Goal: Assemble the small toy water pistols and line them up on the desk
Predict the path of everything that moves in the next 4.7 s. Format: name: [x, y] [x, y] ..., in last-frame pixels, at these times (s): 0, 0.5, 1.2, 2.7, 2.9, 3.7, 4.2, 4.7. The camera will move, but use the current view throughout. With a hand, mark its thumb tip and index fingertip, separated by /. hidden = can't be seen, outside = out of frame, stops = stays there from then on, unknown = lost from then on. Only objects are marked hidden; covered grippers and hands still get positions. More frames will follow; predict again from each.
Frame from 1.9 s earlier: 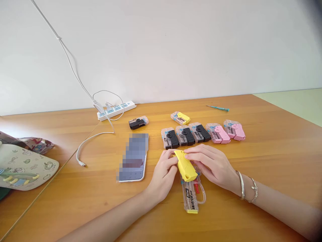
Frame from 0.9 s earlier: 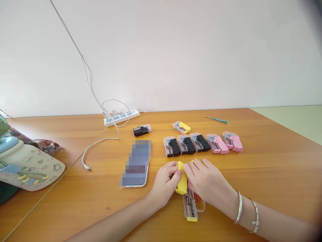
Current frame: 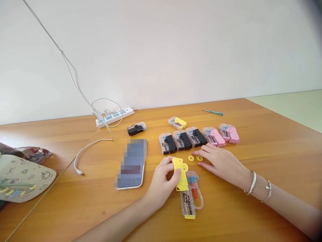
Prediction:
yellow pistol grip shell: [180, 174] [182, 175] [184, 179] [185, 187] [185, 188] [186, 160] stops
small yellow disc: [191, 158] [193, 161] [189, 173] [192, 184] [193, 185] hidden hidden hidden
small yellow disc: [200, 158] [200, 158] [200, 158] [200, 158] [200, 158] [199, 158] [199, 159] [192, 171]
left hand: [180, 167]/[188, 178] [182, 169]/[191, 179] [186, 171]/[192, 181] [190, 185]/[193, 191] [190, 184]/[192, 192] [187, 171]/[193, 172] [185, 169]/[187, 178] [188, 172]/[188, 181]
right hand: [199, 160]/[194, 155] [196, 159]/[196, 162] [195, 172]/[189, 174] [192, 181]/[201, 190] [192, 180]/[200, 191] [198, 168]/[193, 172] [198, 159]/[200, 158] [197, 172]/[194, 176]

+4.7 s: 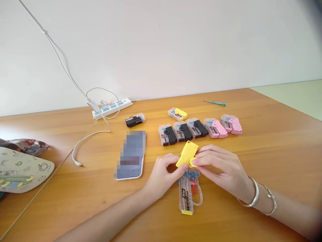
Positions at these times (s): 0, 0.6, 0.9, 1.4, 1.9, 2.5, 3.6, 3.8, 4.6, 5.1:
yellow pistol grip shell: [187, 154] [186, 153] [188, 155] [188, 155] [202, 143] [201, 137] [190, 164] [191, 165] [192, 166] [196, 161]
clear pistol body with yellow cap: [188, 192] [188, 192] [188, 192] [188, 192] [187, 191] [182, 175] [172, 158] [174, 160] [174, 166] [180, 165]
small yellow disc: [193, 162] [190, 165] [191, 165] [191, 164] [202, 151] [200, 140] [182, 167] [183, 168] [184, 170] [190, 165]
left hand: [188, 163]/[188, 172] [188, 163]/[185, 173] [189, 166]/[186, 174] [189, 166]/[185, 174] [193, 183]/[193, 166] [187, 167]/[183, 156] [170, 148]/[172, 149] [173, 149]/[174, 151] [175, 152]/[176, 154] [176, 154]/[179, 152]
right hand: [198, 163]/[194, 167] [195, 165]/[191, 166] [193, 165]/[194, 167] [192, 163]/[194, 165] [201, 141]/[202, 142] [205, 136]/[202, 141] [190, 173]/[184, 159] [191, 173]/[184, 160] [190, 173]/[184, 163] [194, 162]/[191, 156]

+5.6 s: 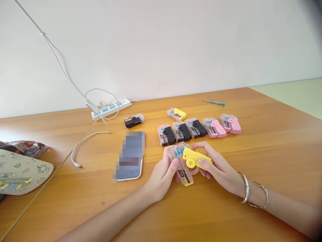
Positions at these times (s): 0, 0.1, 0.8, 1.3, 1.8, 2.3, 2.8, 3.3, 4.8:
yellow pistol grip shell: [196, 159] [197, 158] [195, 159] [196, 160] [212, 123] [192, 106] stops
clear pistol body with yellow cap: [182, 164] [183, 164] [185, 159] [185, 161] [203, 121] [187, 107] stops
small yellow disc: [191, 163] [191, 162] [187, 162] [190, 161] [209, 123] hidden hidden hidden hidden
left hand: [178, 157]/[181, 155] [179, 157]/[182, 154] [181, 159]/[183, 153] [185, 162]/[184, 156] [182, 168]/[192, 172] [182, 171]/[196, 178] [181, 173]/[196, 178] [180, 171]/[195, 176] [178, 176]/[187, 182]
right hand: [197, 157]/[192, 153] [197, 157]/[192, 151] [195, 165]/[186, 150] [189, 179]/[186, 145] [204, 133]/[202, 112] [188, 110]/[189, 106] [176, 115]/[175, 111] [180, 114]/[180, 110] [220, 103]/[221, 100]

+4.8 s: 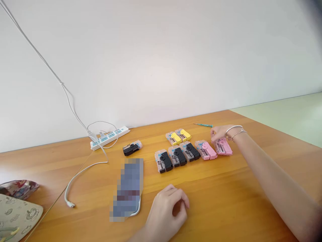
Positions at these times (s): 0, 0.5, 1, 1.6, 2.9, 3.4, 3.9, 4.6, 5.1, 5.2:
pink pistol grip shell: [210, 151] [195, 171] [178, 175] [191, 180] [184, 185] [188, 184] [190, 186] [192, 181] [191, 197] [190, 198]
clear pistol body with pink cap: [204, 150] [191, 167] [170, 176] [177, 194] [170, 194] [173, 194] [173, 195] [180, 219] [179, 227] [179, 227]
left hand: [178, 206]/[187, 212] [183, 196]/[182, 182] [175, 184]/[174, 172] [182, 191]/[181, 180] [174, 181]/[174, 176] [175, 183]/[174, 174] [179, 191]/[175, 179] [184, 212]/[185, 200] [186, 204]/[183, 198] [187, 205]/[185, 207]
right hand: [208, 127]/[208, 125] [189, 165]/[183, 153] [171, 182]/[164, 154] [189, 186]/[184, 173] [187, 185]/[181, 182] [185, 183]/[184, 180] [188, 186]/[186, 177] [190, 182]/[188, 176] [188, 195]/[192, 192] [188, 197]/[189, 193]

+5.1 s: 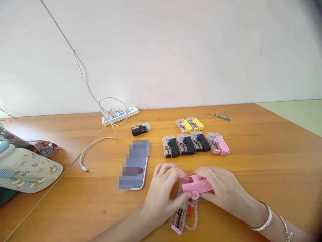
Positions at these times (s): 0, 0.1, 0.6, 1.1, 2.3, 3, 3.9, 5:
pink pistol grip shell: [197, 187] [195, 188] [198, 182] [185, 168] [174, 163] [188, 172] [183, 184] [176, 181]
left hand: [190, 192]/[187, 185] [191, 193]/[189, 195] [191, 194]/[186, 201] [185, 178]/[192, 180] [175, 167]/[179, 179] [181, 178]/[189, 176] [181, 177]/[190, 183] [179, 174]/[178, 190]
right hand: [195, 185]/[198, 182] [195, 187]/[195, 183] [202, 179]/[212, 181] [194, 179]/[191, 173] [183, 168]/[183, 172] [196, 169]/[187, 167] [193, 181]/[190, 177] [186, 173]/[187, 179]

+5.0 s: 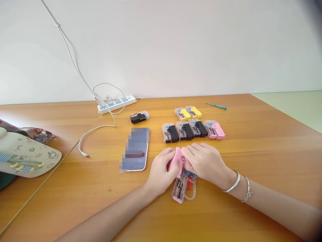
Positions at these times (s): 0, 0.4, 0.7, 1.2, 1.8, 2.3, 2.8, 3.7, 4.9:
pink pistol grip shell: [177, 161] [178, 158] [179, 158] [180, 159] [181, 160] [181, 160] [182, 162] [185, 147] [186, 148]
small pink disc: [190, 156] [190, 154] [190, 154] [190, 156] [188, 157] [187, 158] [188, 164] hidden hidden
small pink disc: hidden [194, 147] [194, 149] [193, 148] [193, 148] [193, 148] [193, 148] hidden [190, 159]
left hand: [180, 155]/[178, 168] [180, 154]/[184, 160] [181, 155]/[185, 160] [182, 156]/[187, 158] [186, 158]/[189, 159] [186, 159]/[190, 160] [187, 165]/[189, 170] [182, 152]/[187, 160] [184, 155]/[190, 163]
right hand: [186, 153]/[186, 159] [198, 145]/[196, 148] [194, 150]/[193, 152] [192, 155]/[193, 156] [192, 159]/[190, 162] [191, 160]/[189, 160] [190, 161]/[192, 168] [196, 152]/[190, 156] [188, 159]/[190, 160]

